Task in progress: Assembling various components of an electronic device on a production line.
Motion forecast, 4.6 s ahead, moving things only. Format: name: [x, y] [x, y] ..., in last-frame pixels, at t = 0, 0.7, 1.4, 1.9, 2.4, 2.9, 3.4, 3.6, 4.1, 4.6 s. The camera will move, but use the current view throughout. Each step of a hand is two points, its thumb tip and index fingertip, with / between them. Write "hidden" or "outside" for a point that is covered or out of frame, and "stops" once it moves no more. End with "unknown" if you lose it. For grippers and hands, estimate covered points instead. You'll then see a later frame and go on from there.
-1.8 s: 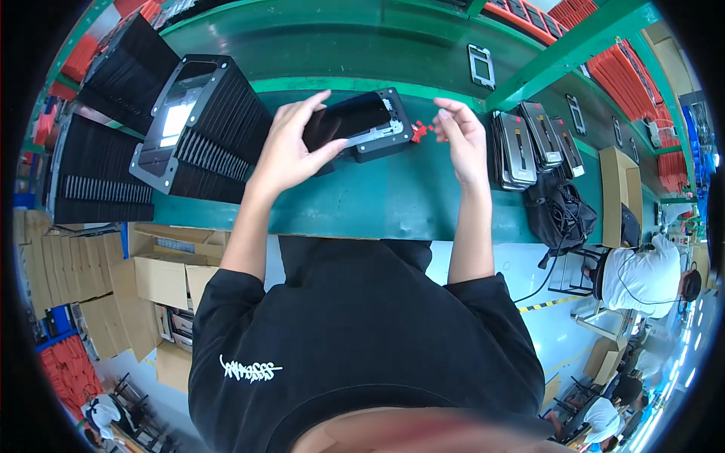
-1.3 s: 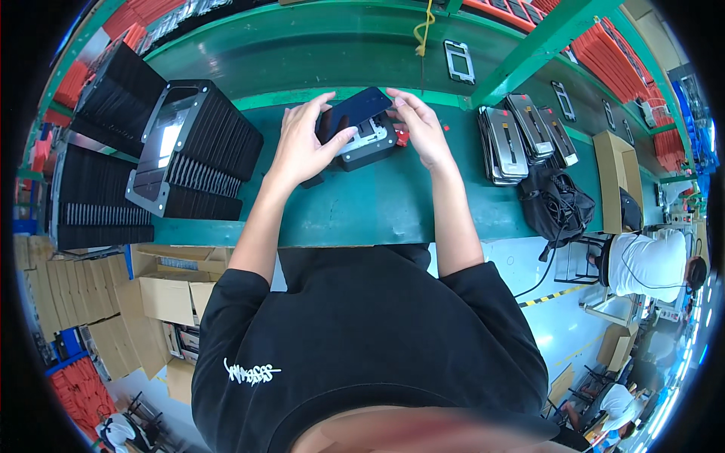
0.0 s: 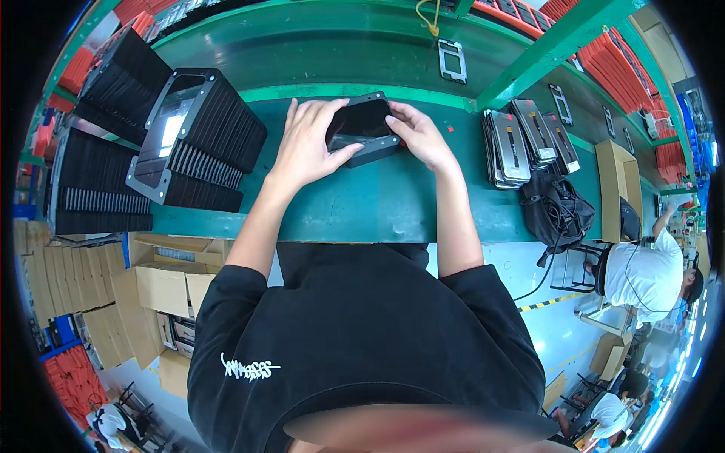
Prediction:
black phone screen panel: [359, 122] [353, 126] [341, 132] [344, 134] [344, 131] [342, 131] [344, 129] [332, 125] [154, 127] [161, 128]
thin pry tool on yellow cord: [433, 45] [433, 45] [433, 45] [356, 82] [352, 169] [350, 162] [350, 159] [351, 141] [431, 135] [394, 30]
silver phone mid-frame: [452, 61] [452, 61] [452, 61] [452, 61] [452, 61] [452, 61] [452, 61] [452, 61] [452, 61] [388, 49]
left hand: [353, 144]/[343, 98] [346, 148]/[335, 108] [312, 158]/[298, 125] [313, 156]/[311, 123] [317, 171]/[320, 130] [319, 178]/[320, 133] [317, 172]/[320, 128] [313, 168]/[313, 122] [176, 178]/[141, 144] [175, 180]/[139, 151]
right hand: [388, 117]/[386, 104] [382, 120]/[385, 107] [383, 125]/[381, 99] [385, 50]/[360, 53] [374, 171]/[362, 190] [346, 179]/[351, 188] [365, 148]/[355, 173] [353, 135]/[354, 166] [426, 124]/[421, 136] [401, 58]/[403, 57]

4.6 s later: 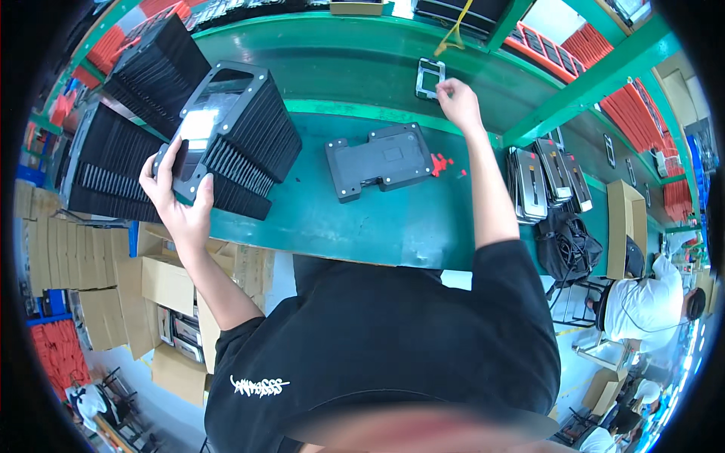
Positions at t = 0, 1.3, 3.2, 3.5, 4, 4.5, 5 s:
silver phone mid-frame: [429, 79] [373, 157] [399, 161] stops
black phone screen panel: hidden hidden [389, 209] [361, 190] [366, 145] [395, 143] [391, 151]
left hand: [211, 178]/[178, 142] [345, 202]/[343, 168] [390, 237]/[389, 190] [329, 184]/[373, 173] [349, 172]/[350, 144] [389, 161]/[381, 114] [384, 172]/[385, 122]
right hand: [438, 89]/[439, 88] [408, 160]/[415, 148] [440, 179]/[434, 180] [438, 163]/[440, 159] [428, 168]/[418, 159] [436, 132]/[428, 122] [419, 148]/[421, 134]

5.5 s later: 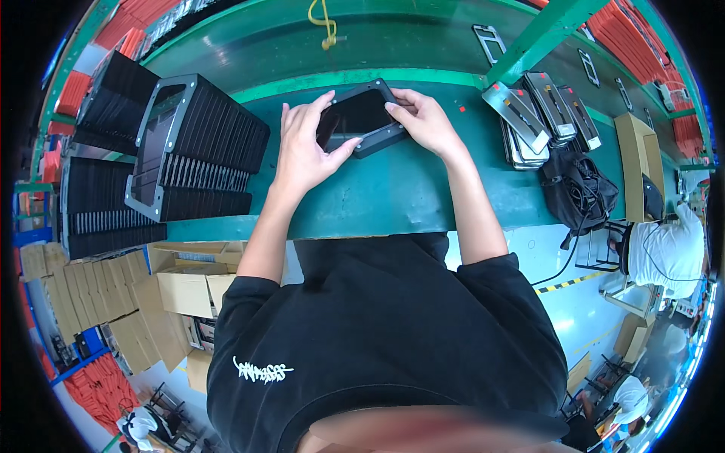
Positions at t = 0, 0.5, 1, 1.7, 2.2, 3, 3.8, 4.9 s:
black phone screen panel: [353, 118] [336, 109] [283, 105] stops
left hand: [353, 142]/[333, 94] [337, 126]/[311, 87] [277, 121]/[274, 106] [273, 123]/[278, 109] stops
right hand: [389, 107]/[387, 93] [406, 91]/[389, 91] [412, 93]/[397, 101] [411, 95]/[404, 99] [410, 96]/[402, 101] stops

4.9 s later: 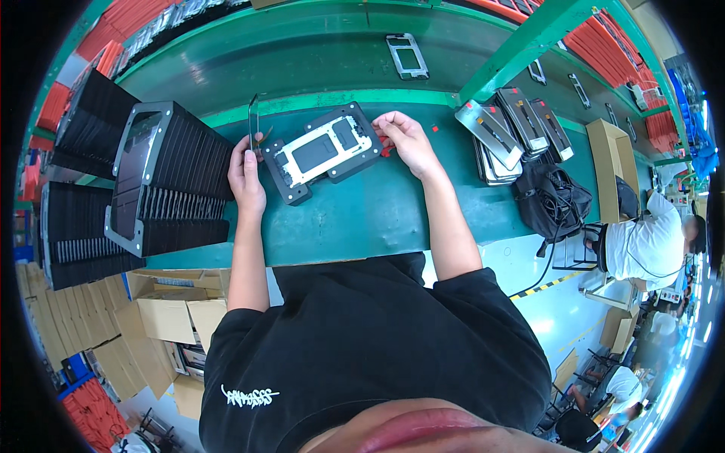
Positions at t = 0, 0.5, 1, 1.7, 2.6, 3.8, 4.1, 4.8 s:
silver phone mid-frame: [322, 151] [322, 151] [322, 151] [322, 151] [347, 145] [414, 183] [414, 183] [407, 162]
silver phone mid-frame: [407, 57] [407, 57] [407, 57] [407, 57] [407, 57] [358, 58] [352, 52] [413, 148]
left hand: [246, 151]/[253, 135] [249, 150]/[252, 135] [250, 152]/[253, 136] [255, 153]/[257, 136] [264, 149]/[263, 134] [256, 153]/[257, 137] stops
right hand: [380, 120]/[373, 125] [381, 120]/[373, 126] [381, 122]/[374, 127] [382, 122]/[376, 127] [374, 133]/[385, 132] [361, 44]/[360, 39] [374, 47]/[379, 44] [386, 182]/[425, 149]

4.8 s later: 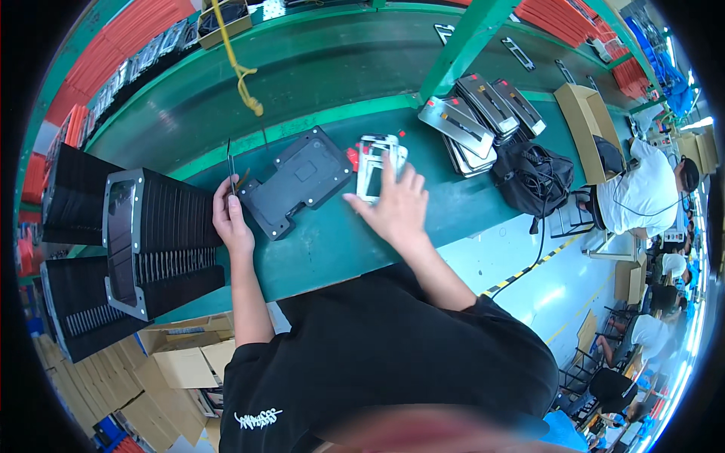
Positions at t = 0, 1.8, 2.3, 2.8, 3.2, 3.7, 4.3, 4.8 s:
silver phone mid-frame: [379, 173] [391, 200] [391, 199] [392, 197] [392, 196] [393, 197] [449, 188] [586, 167]
silver phone mid-frame: [376, 165] [384, 204] [384, 203] [383, 202] [383, 201] [383, 202] [432, 190] [572, 162]
right hand: [363, 197]/[394, 156] [395, 232]/[411, 197] unknown

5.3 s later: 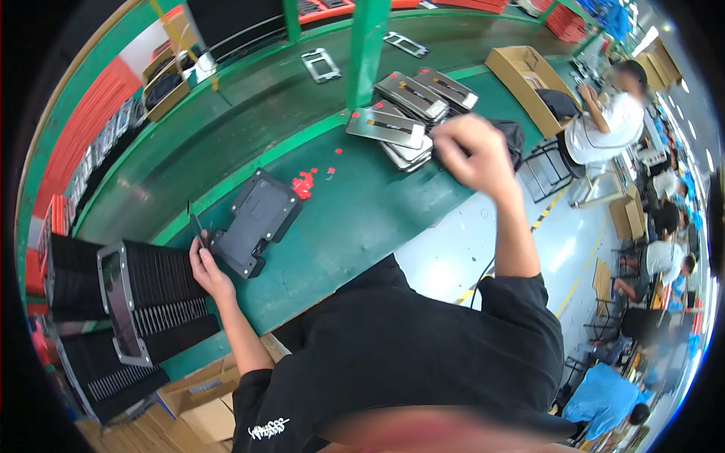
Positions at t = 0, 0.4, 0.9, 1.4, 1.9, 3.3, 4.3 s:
silver phone mid-frame: [321, 66] [321, 66] [267, 108] [567, 53] hidden hidden hidden
right hand: [444, 144]/[439, 134] [295, 101]/[301, 84] [301, 125]/[300, 104] [573, 61]/[589, 55] [406, 162]/[400, 156] [335, 246]/[333, 244] [395, 48]/[399, 45]

